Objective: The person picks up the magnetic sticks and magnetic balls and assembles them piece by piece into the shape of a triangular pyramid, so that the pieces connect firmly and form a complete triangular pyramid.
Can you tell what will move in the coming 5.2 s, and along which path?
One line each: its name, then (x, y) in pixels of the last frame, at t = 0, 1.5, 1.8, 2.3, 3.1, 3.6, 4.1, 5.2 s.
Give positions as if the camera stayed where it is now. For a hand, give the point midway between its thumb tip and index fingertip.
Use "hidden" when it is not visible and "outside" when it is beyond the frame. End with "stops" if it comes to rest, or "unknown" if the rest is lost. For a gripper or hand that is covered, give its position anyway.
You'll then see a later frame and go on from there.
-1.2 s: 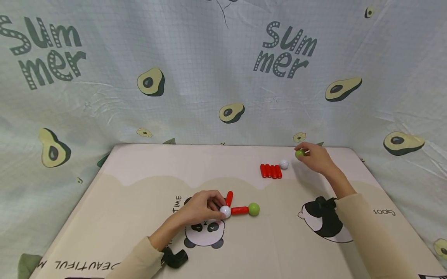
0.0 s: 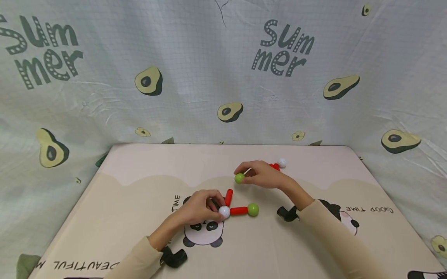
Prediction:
right hand: (235, 178) (232, 186) (232, 185) (252, 168) (275, 166) (272, 169) (273, 170) (270, 163)

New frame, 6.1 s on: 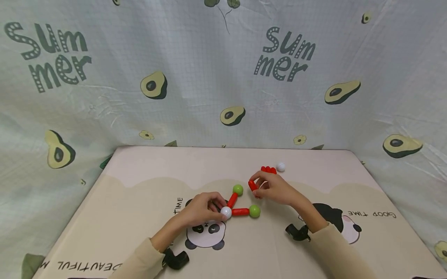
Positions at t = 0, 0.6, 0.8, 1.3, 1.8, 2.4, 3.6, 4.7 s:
red magnetic stick: (254, 187) (247, 193) (246, 194) (245, 195) stops
right hand: (249, 188) (244, 194) (243, 194) (243, 196) (243, 197) (244, 203) (253, 186) (270, 170)

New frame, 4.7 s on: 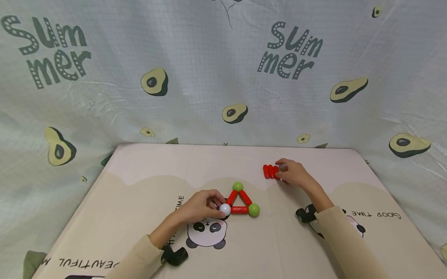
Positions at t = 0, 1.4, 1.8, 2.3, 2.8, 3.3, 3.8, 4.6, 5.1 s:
red magnetic stick: (277, 172) (269, 175) (259, 185) (253, 194) (249, 197) stops
right hand: (273, 170) (265, 175) (256, 184) (249, 193) (245, 196) (244, 197) (244, 198) (246, 197) (255, 183)

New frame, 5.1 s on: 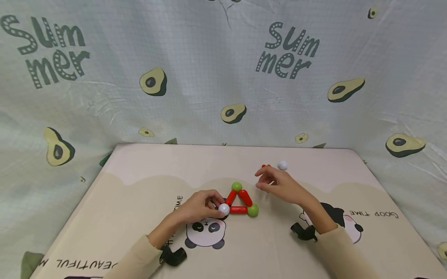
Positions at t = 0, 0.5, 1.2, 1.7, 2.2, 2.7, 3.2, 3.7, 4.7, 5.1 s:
red magnetic stick: (270, 171) (270, 171) (270, 171) (270, 171) (272, 172) (270, 165) (251, 173) (241, 181) (238, 186) (238, 186)
right hand: (253, 182) (267, 165) (266, 167) (267, 169) (268, 170) (266, 166) (247, 173) (237, 181) stops

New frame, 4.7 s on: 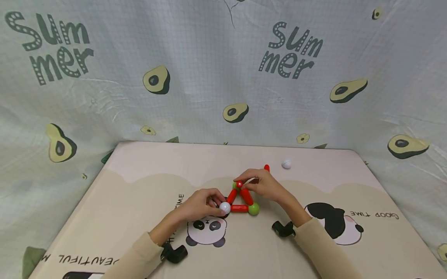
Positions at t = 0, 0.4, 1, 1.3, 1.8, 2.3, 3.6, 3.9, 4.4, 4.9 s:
red magnetic stick: (267, 168) (267, 168) (267, 168) (267, 168) (267, 171) (267, 169) (254, 186) (245, 189) (234, 194) (232, 196)
right hand: (236, 183) (237, 182) (249, 171) (263, 165) (263, 167) (262, 167) (251, 184) (242, 187) (231, 194) (229, 195)

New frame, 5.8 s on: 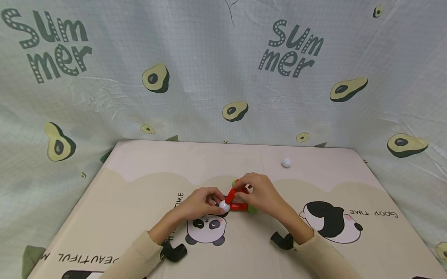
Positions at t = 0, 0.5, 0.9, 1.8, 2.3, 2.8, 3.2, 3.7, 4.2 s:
white magnetic ball: (286, 163) (286, 163) (285, 163) (285, 163) (285, 163) (279, 162) (267, 164) (252, 171) (241, 178)
right hand: (231, 193) (243, 180) (271, 157) (280, 162) (280, 162) (274, 162) (262, 164) (246, 172) (236, 178)

